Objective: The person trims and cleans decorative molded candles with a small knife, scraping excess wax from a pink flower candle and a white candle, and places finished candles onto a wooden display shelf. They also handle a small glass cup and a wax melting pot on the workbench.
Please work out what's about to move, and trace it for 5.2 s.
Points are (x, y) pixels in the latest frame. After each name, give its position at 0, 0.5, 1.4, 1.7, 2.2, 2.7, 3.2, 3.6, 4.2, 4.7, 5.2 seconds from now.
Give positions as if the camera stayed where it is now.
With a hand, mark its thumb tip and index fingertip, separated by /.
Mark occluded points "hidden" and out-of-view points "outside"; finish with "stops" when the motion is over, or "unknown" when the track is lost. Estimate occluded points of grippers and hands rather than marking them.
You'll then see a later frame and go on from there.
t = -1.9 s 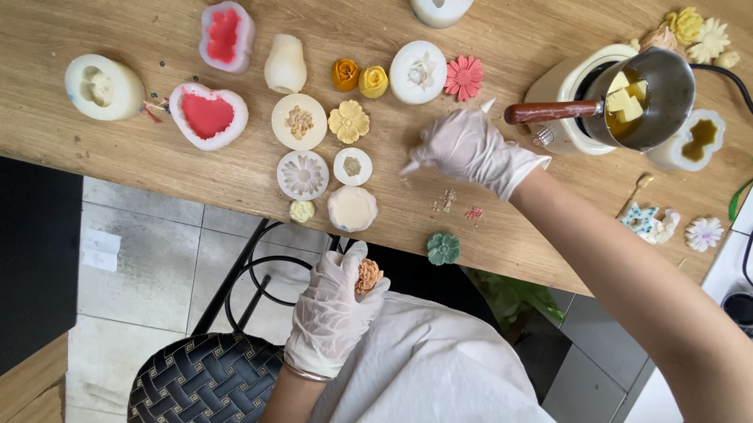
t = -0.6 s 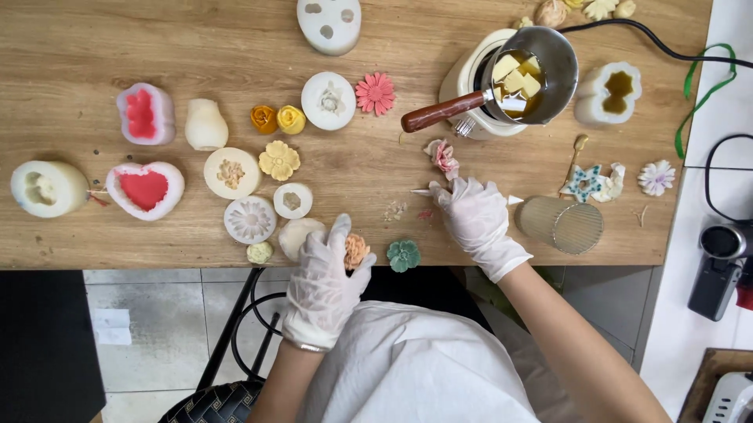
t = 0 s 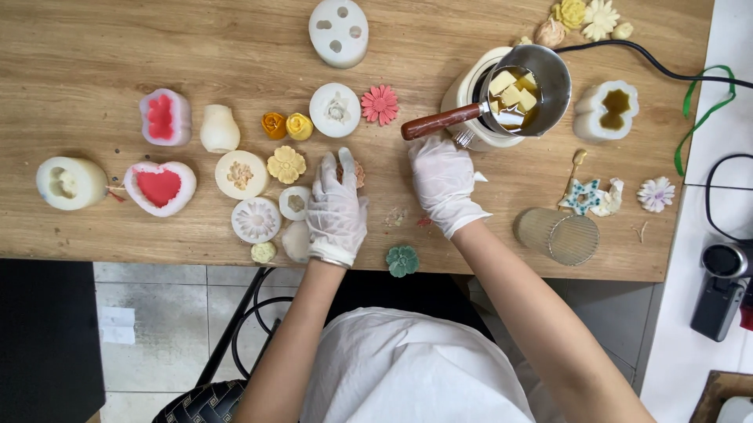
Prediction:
green flower candle: (402, 261) (402, 261) (402, 261) (402, 261) (402, 261) (402, 261) (402, 261) (402, 261) (402, 261) (402, 261) (423, 267)
small craft knife: (413, 160) (403, 128) (405, 109) (390, 106) (388, 139) (383, 138) (374, 135) (377, 156) (412, 212) (405, 220) (416, 223)
pink daisy candle: (379, 105) (379, 105) (398, 60) (405, 69) stops
white mold with four holes: (339, 32) (339, 32) (339, 32) (342, 30) (355, 37) (357, 47) stops
round white rose mold: (335, 109) (335, 109) (335, 109) (342, 103) (352, 95) (339, 98) stops
left hand: (368, 200)/(345, 150) (367, 246)/(351, 212) (387, 67)/(388, 51) (382, 83)/(377, 42) (359, 116)/(342, 62) (296, 176)/(269, 140) (271, 264)/(259, 240) (277, 276)/(268, 254) (311, 275)/(305, 258) (333, 283)/(327, 260) (413, 272)/(419, 232)
right hand: (422, 150)/(425, 147) (420, 141)/(418, 141) (422, 124)/(410, 107) (410, 116)/(393, 97) (395, 124)/(399, 126) (390, 133)/(396, 125) (379, 127)/(382, 131) (397, 160)/(379, 146) (432, 194)/(410, 195) (407, 209)/(403, 204) (432, 214)/(416, 207)

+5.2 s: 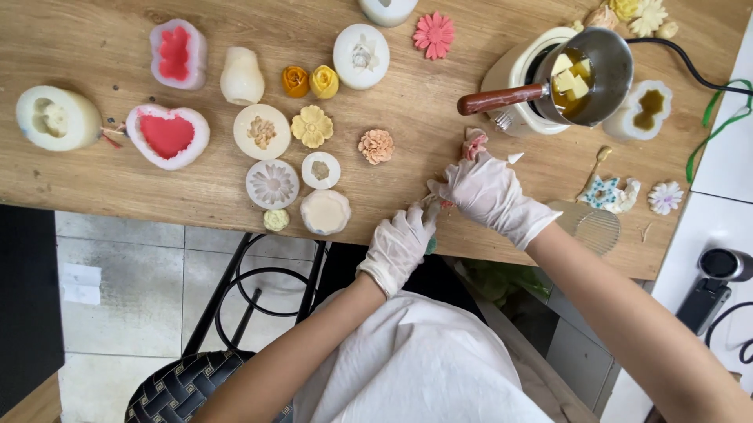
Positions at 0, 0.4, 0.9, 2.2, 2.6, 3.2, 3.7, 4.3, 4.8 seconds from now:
green flower candle: (428, 243) (405, 223) (423, 125) (450, 132) stops
small craft knife: (431, 197) (481, 203) (460, 226) (483, 206) (501, 187) (488, 207) (429, 270) (432, 258) (450, 215)
ribbed glass cup: (587, 228) (587, 228) (587, 228) (451, 322) (415, 291) (418, 275) (417, 278) (413, 276) (410, 276)
left hand: (417, 248)/(430, 207) (419, 247)/(400, 191) (420, 145)/(426, 84) (448, 327)/(427, 282) (430, 304)/(392, 267) (431, 290)/(397, 259) (433, 285)/(408, 259) (429, 290)/(391, 259) (426, 288)/(389, 258)
right hand: (449, 189)/(432, 180) (489, 220)/(487, 201) (465, 248)/(469, 226) (504, 219)/(503, 207) (520, 206)/(513, 188) (505, 225)/(497, 210) (448, 268)/(443, 261) (458, 257)/(447, 249) (471, 221)/(459, 213)

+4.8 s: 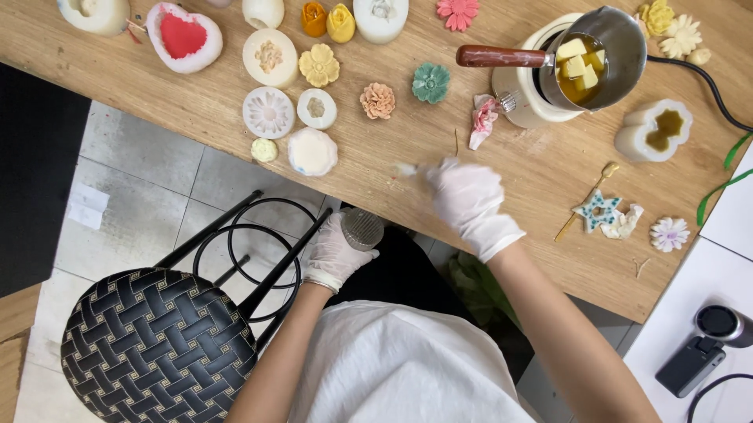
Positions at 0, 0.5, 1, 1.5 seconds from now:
small craft knife: (411, 170) (406, 168) (364, 206) (444, 187)
ribbed glass cup: (361, 228) (359, 228) (347, 222) (369, 242)
left hand: (377, 252)/(349, 214) (374, 253)/(347, 218) (364, 241)/(340, 211) (381, 269)/(357, 225)
right hand: (430, 181)/(420, 172) (421, 189)/(416, 174) (397, 212)/(391, 194) (453, 210)/(453, 199)

